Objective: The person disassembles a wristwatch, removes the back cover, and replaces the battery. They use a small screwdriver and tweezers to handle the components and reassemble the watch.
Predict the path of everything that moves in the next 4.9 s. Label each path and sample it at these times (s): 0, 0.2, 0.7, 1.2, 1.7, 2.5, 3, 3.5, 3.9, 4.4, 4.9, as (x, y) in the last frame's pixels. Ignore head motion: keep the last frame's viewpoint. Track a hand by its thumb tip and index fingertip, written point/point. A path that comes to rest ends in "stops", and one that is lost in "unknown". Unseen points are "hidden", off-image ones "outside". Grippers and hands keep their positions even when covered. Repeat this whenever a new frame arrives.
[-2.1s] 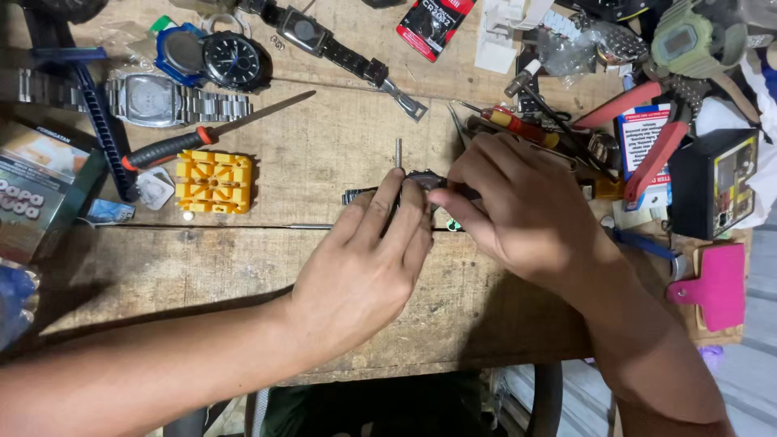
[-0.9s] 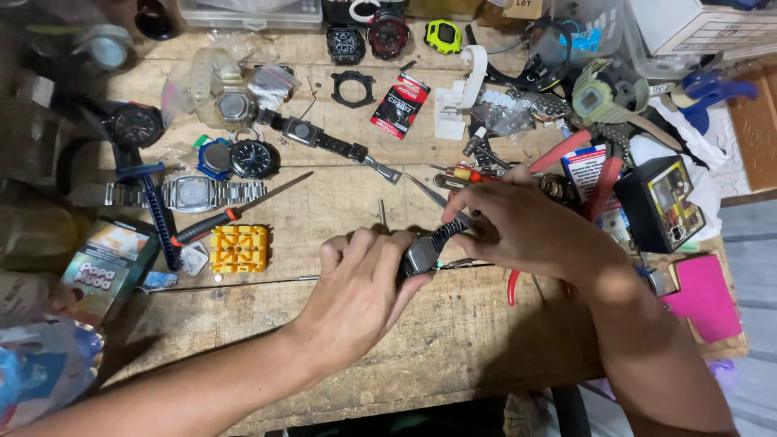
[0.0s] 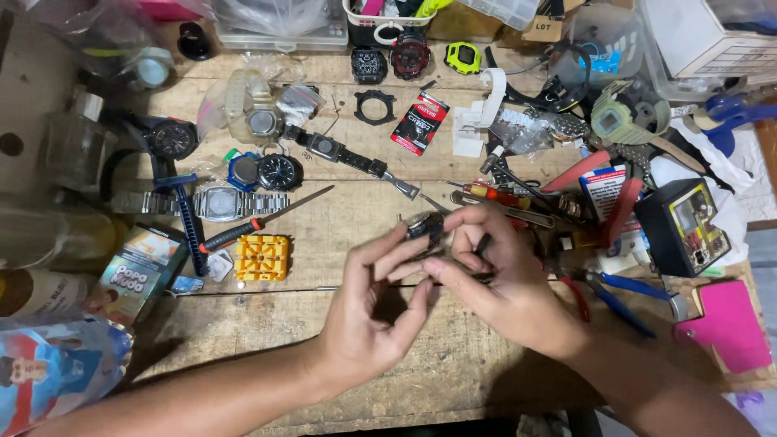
black metal-band digital watch: (424, 228) (420, 226) (431, 238) (420, 262) (418, 265) (417, 264) (413, 260) stops
small black precision screwdriver: (482, 245) (484, 254) (484, 262) (483, 270) (483, 276) (444, 218) (469, 248) (471, 244) (470, 243) (470, 242) (470, 217)
left hand: (429, 293)/(403, 231) (435, 307)/(413, 262) (409, 279)/(396, 217) (407, 271)/(395, 236) (382, 271)/(387, 258) (415, 310)/(422, 276) (412, 312)/(419, 266) stops
right hand: (433, 265)/(444, 230) (443, 256)/(453, 226) (458, 272)/(466, 240) (450, 281)/(451, 260) (456, 271)/(449, 244) (426, 220)/(431, 222) (437, 253)/(432, 249) (439, 256)/(430, 254) (435, 257)/(428, 255) (439, 260)/(429, 256) (472, 218)/(440, 216)

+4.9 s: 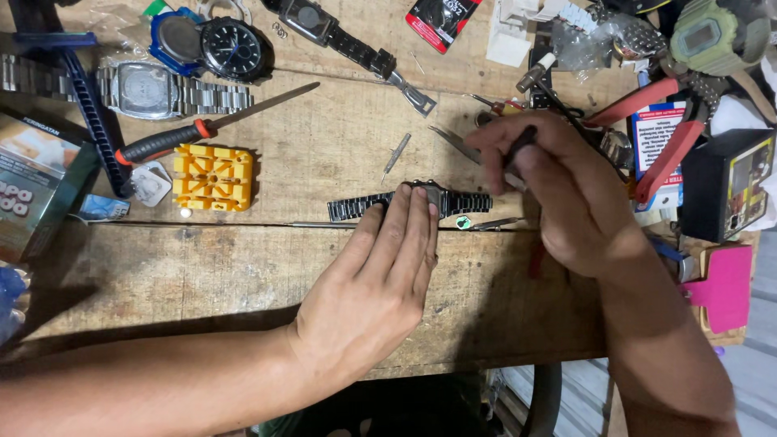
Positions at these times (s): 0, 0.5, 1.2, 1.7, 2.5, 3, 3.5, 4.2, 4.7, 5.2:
small black precision screwdriver: (520, 147) (470, 164) (469, 171) (481, 186) (481, 176) (477, 180) (481, 190) (478, 191) hidden hidden
right hand: (524, 149)/(474, 140) (469, 179)/(474, 149) (455, 190)/(479, 157) (446, 183)/(445, 164) (453, 188)/(456, 165) (453, 192)/(457, 169) (447, 202)/(451, 179) (434, 207)/(447, 178) (426, 151)/(405, 138) (398, 154)/(396, 143)

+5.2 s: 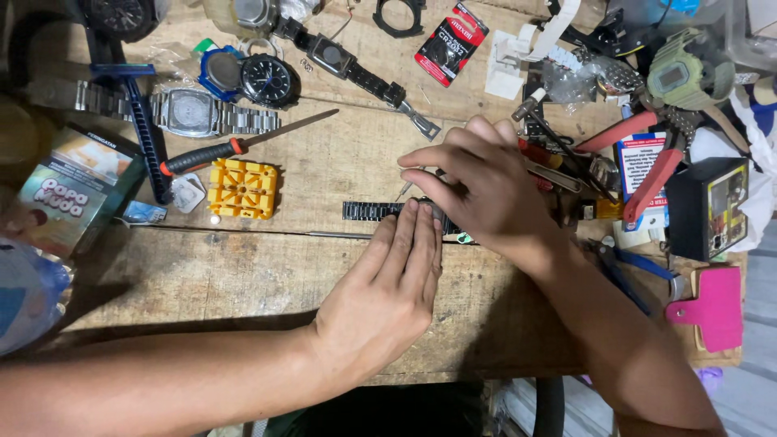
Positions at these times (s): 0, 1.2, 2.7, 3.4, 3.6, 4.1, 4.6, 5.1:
black metal-band digital watch: (427, 209) (419, 176) (415, 172) stops
small black precision screwdriver: hidden (479, 186) (471, 191) (478, 199) (478, 191) (476, 194) (476, 201) (476, 202)
short silver pin tool: (406, 187) (414, 147) stops
left hand: (425, 276)/(437, 221) (439, 260)/(423, 181) stops
right hand: (408, 173)/(407, 163) (446, 188)/(446, 177) (438, 193)/(436, 186) (436, 193)/(438, 184) (440, 192)/(439, 181) (436, 195)/(433, 188) (437, 193)/(430, 184) (438, 189)/(430, 182)

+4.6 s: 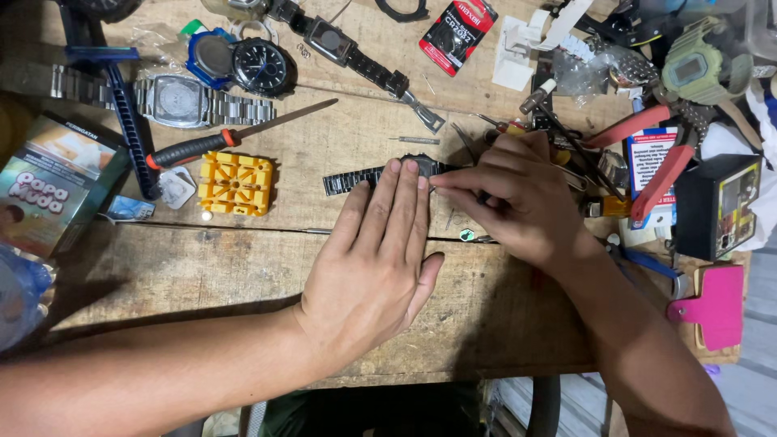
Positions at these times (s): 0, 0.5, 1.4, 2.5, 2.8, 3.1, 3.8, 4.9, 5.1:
small black precision screwdriver: (481, 198) (482, 199) (488, 158) (469, 171) (469, 171) (468, 171) hidden (479, 194) (477, 204)
right hand: (440, 189)/(433, 179) (441, 185)/(433, 178) (485, 169)/(466, 139) (470, 174)/(470, 156) (468, 178)/(470, 157) (465, 178)/(469, 158) (437, 181)/(478, 199) (445, 197)/(455, 190) (453, 204)/(451, 196)

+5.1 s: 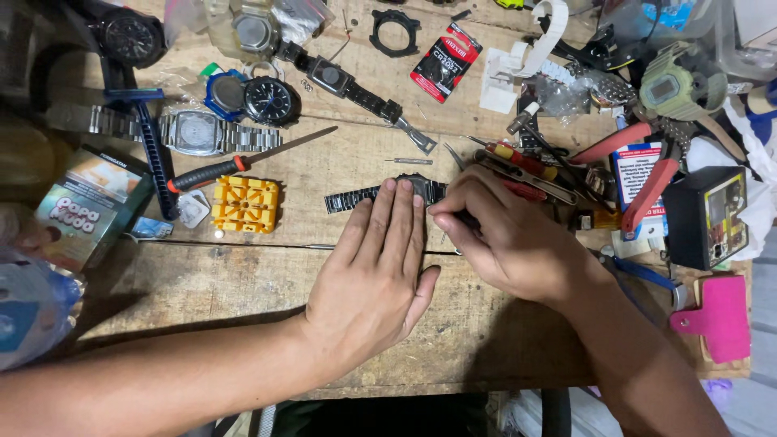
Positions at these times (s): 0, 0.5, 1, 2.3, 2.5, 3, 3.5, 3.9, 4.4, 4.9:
black metal-band digital watch: (413, 187) (413, 187) (415, 187) (351, 108) (315, 89) (312, 113) (328, 112) (319, 111) stops
small black precision screwdriver: (465, 218) (474, 206) (480, 206) (535, 164) (545, 154) (528, 153) (687, 113) (652, 113) (684, 101) (618, 209)
small silver link-band watch: (611, 87) (611, 87) (611, 87) (611, 87) (611, 87) (611, 87) (618, 88) (614, 93) (630, 78) (532, 184)
left hand: (440, 271)/(420, 198) (442, 270)/(422, 195) (443, 269)/(424, 197) (386, 140)/(348, 85) (353, 120)/(319, 65) (347, 141)/(309, 99) (397, 174)/(372, 95) (414, 189)/(391, 131) (415, 190)/(394, 134) (464, 244)/(456, 174)
right hand: (442, 219)/(441, 212) (438, 206)/(450, 197) (493, 188)/(471, 186) (510, 157)/(510, 138) (522, 152)/(521, 146) (517, 156)/(515, 148) (674, 103)/(666, 80) (630, 113)/(632, 81) (668, 97)/(664, 75) (562, 186)/(593, 185)

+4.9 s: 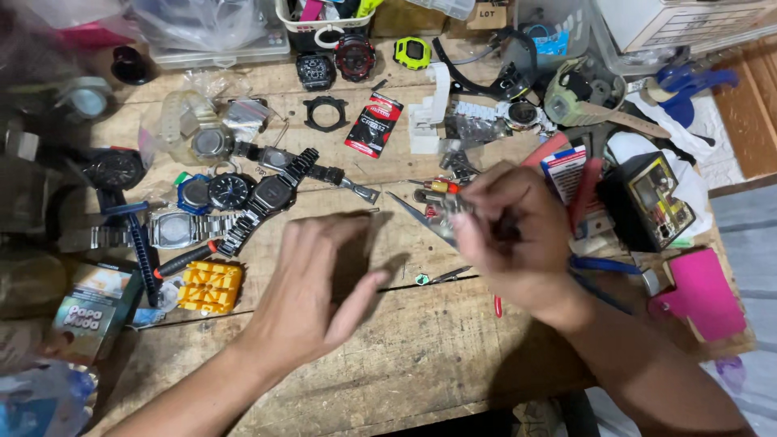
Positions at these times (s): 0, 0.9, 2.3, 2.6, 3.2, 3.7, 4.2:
small black precision screwdriver: (500, 225) (401, 252) hidden hidden (360, 247) stops
small silver link-band watch: (455, 212) (332, 264) (342, 255) (344, 259) (350, 262) stops
red and yellow screwdriver: (442, 186) (442, 186) (407, 253) (409, 254) (408, 261) (412, 265) (414, 267)
left hand: (384, 280)/(371, 223) (324, 233)/(364, 251) (321, 237)/(342, 239) (327, 245)/(345, 246) (334, 256)/(348, 254) (338, 258)/(360, 252) (350, 271)/(355, 253)
right hand: (459, 213)/(477, 209) (403, 258)/(394, 249) (382, 259)/(380, 244) (387, 256)/(379, 243) (385, 265)/(379, 249) (393, 266)/(384, 253) (396, 267)/(384, 253)

